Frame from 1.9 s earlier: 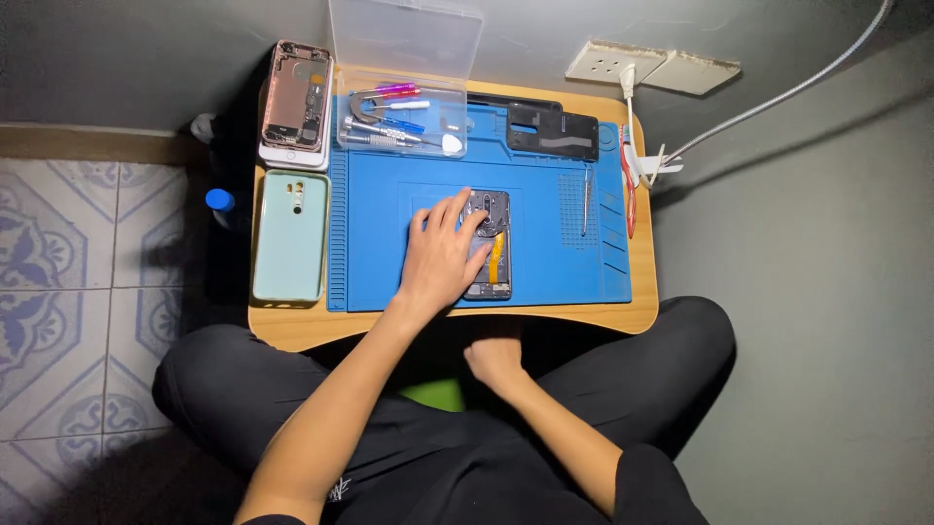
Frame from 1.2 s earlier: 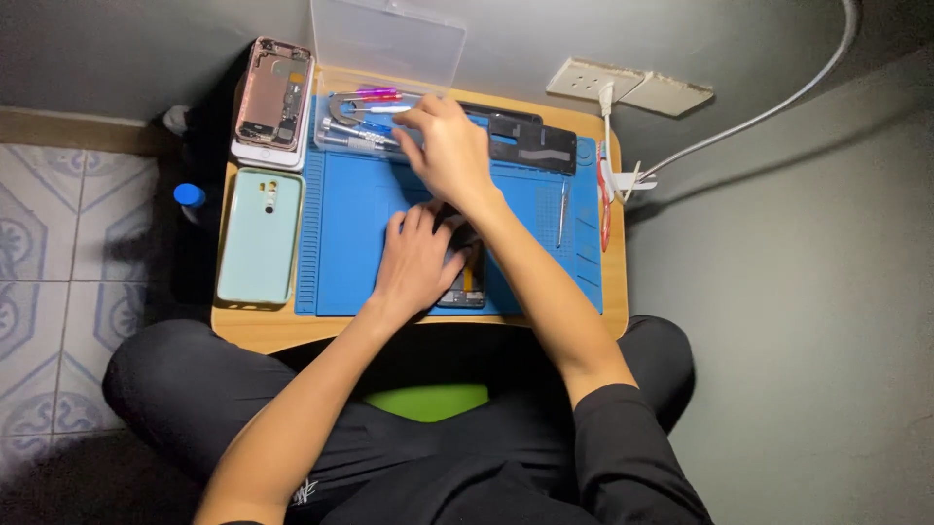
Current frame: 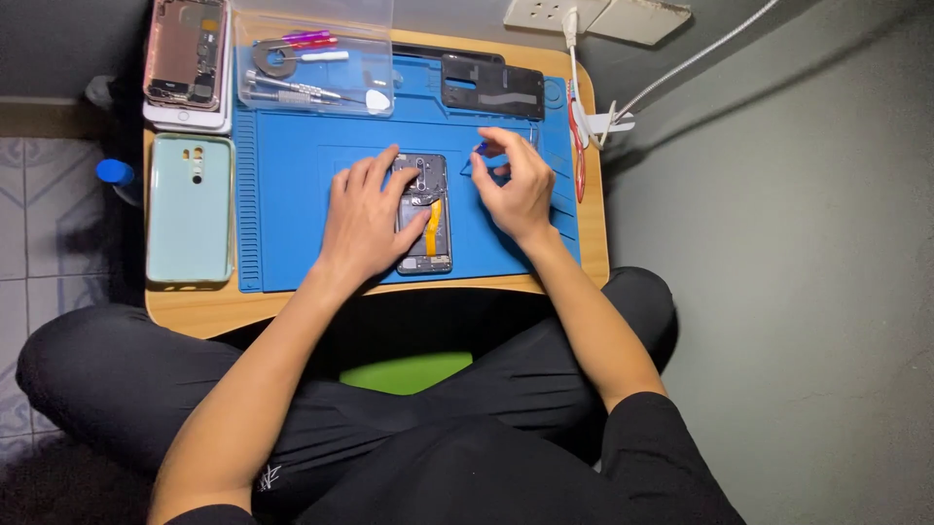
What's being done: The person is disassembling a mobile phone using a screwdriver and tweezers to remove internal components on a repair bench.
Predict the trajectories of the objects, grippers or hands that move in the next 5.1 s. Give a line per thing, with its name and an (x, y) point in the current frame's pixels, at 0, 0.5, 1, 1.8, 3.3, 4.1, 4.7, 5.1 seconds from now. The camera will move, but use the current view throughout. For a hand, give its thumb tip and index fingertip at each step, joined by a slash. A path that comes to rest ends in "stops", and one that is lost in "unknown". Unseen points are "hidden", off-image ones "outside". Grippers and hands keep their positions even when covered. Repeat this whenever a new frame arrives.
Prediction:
small blue screwdriver: (479, 152) (477, 151) (452, 162) (442, 177) (436, 183) (440, 173) stops
right hand: (477, 155)/(482, 138) (470, 159)/(482, 134) (443, 176)/(459, 146) (431, 176)/(438, 166) (432, 178)/(429, 164) (439, 174)/(434, 156) stops

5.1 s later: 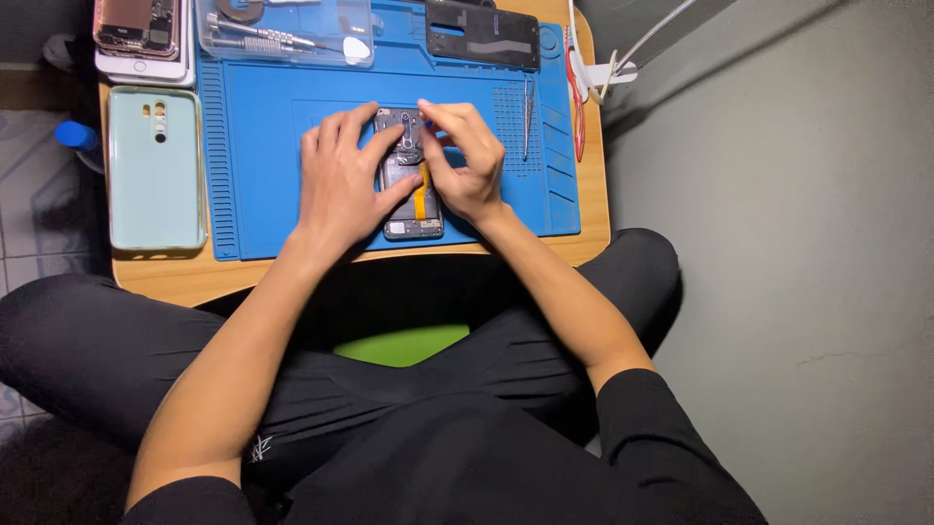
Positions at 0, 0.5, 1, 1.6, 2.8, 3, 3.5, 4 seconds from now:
small blue screwdriver: (428, 124) (428, 124) (449, 114) (440, 121) (345, 22) (286, 17) (277, 20) (277, 20)
left hand: (415, 180)/(398, 135) (416, 179)/(398, 133) (408, 162)/(403, 142) (405, 154)/(404, 157) (412, 150)/(406, 155) (411, 150)/(401, 156) (404, 140)/(401, 144) (404, 143)/(404, 145)
right hand: (423, 130)/(419, 105) (424, 129)/(420, 101) (445, 121)/(458, 86) (438, 127)/(453, 95) (375, 33)/(377, 31) (317, 27)/(309, 24) (313, 29)/(307, 27) (507, 87)/(510, 85)

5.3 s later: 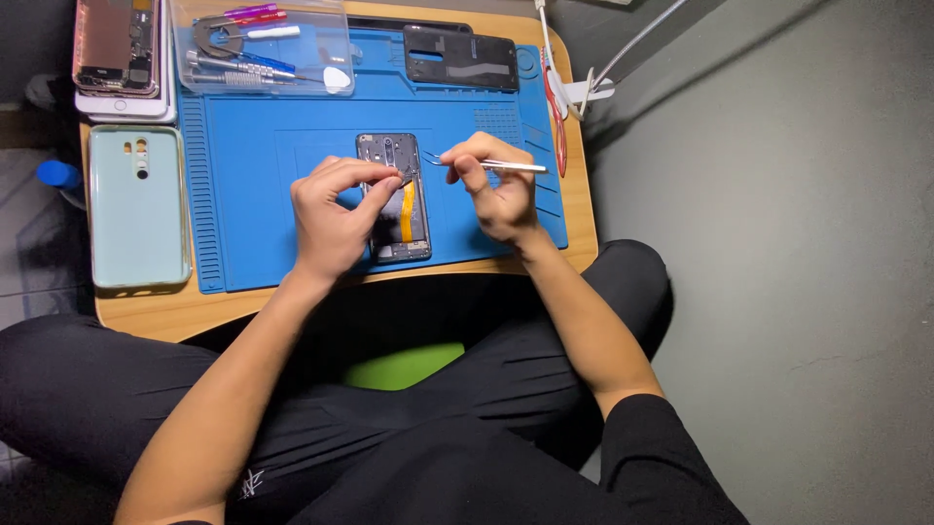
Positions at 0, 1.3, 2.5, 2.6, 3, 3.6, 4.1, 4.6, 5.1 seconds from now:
metal tweezers: (492, 165) (458, 194) (398, 71) (398, 71) (396, 72) (402, 71) (397, 71) (437, 77) (520, 118)
left hand: (397, 175)/(399, 176) (400, 179)/(399, 178) (394, 190)/(377, 156) (394, 190)/(377, 156) (393, 190)/(376, 155) (392, 190)/(375, 156) (392, 189)/(375, 156) (391, 192)/(375, 155) (390, 190)/(382, 149)
right hand: (453, 151)/(441, 155) (421, 186)/(423, 191) (372, 70)/(377, 80) (373, 69)/(377, 80) (371, 71)/(374, 79) (374, 67)/(379, 80) (370, 68)/(377, 84) (416, 69)/(415, 55) (523, 118)/(523, 99)

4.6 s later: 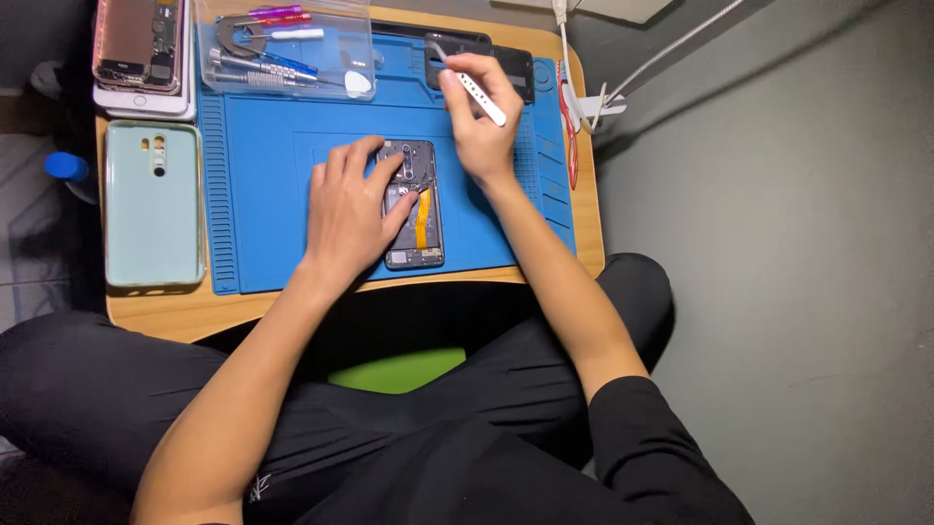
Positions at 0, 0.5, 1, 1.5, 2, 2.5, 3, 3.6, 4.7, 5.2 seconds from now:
small blue screwdriver: (285, 63) (285, 63) (285, 63) (285, 63) (285, 63) (370, 50) (465, 142) (453, 150) (449, 162) (447, 157)
metal tweezers: (470, 88) (541, 129) (523, 134) (525, 140) stops
left hand: (411, 196)/(397, 159) (410, 194)/(405, 154) (411, 193)/(407, 154) (413, 194)/(408, 157) (406, 202)/(401, 177) (413, 198)/(412, 161) (416, 194)/(411, 158) (416, 192)/(416, 166) stops
right hand: (446, 78)/(446, 64) (543, 129)/(544, 111) (524, 132)/(525, 121) (476, 111)/(474, 100) (299, 67)/(306, 64) (369, 61)/(369, 47) (464, 142)/(472, 123) (445, 162)/(467, 131) (442, 163)/(451, 154) (443, 163)/(451, 147)

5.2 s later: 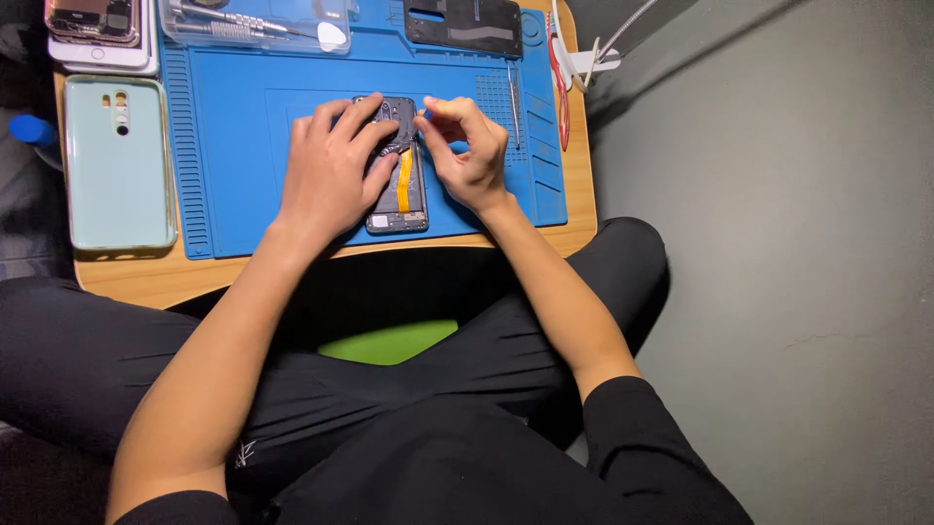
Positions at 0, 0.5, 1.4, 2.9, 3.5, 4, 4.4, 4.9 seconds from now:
right hand: (420, 121)/(428, 102) (417, 122)/(419, 103) (419, 115)/(413, 95) (419, 115)/(416, 97) (417, 118)/(413, 98) (417, 116)/(416, 93) (425, 113)/(424, 83) (438, 108)/(454, 73)

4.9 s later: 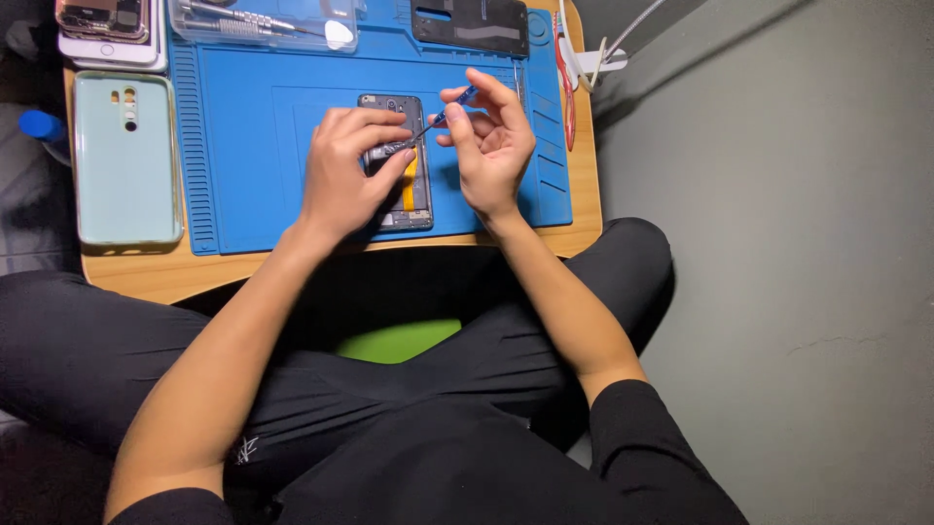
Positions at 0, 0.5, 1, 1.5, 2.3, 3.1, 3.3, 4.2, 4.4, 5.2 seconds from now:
small blue screwdriver: (442, 115) (437, 117) (419, 95) outside (270, 10) stops
metal tweezers: (522, 98) (522, 98) (522, 98) (522, 98) hidden (503, 80) (503, 84) (468, 20) (475, 25) (531, 113)
left hand: (411, 150)/(409, 137) (409, 144)/(408, 147) (404, 162)/(402, 167) (404, 147)/(407, 146) (413, 146)/(403, 152) (414, 139)/(411, 144) (412, 141)/(410, 145) (405, 142)/(406, 145) stops
right hand: (451, 108)/(468, 74) (442, 113)/(458, 79) (424, 91)/(445, 91) (294, 7)/(290, 2) (464, 57)/(465, 52) (524, 87)/(501, 76) (510, 87)/(504, 82) (469, 55)/(482, 59) (484, 52)/(494, 72) (537, 98)/(538, 100)

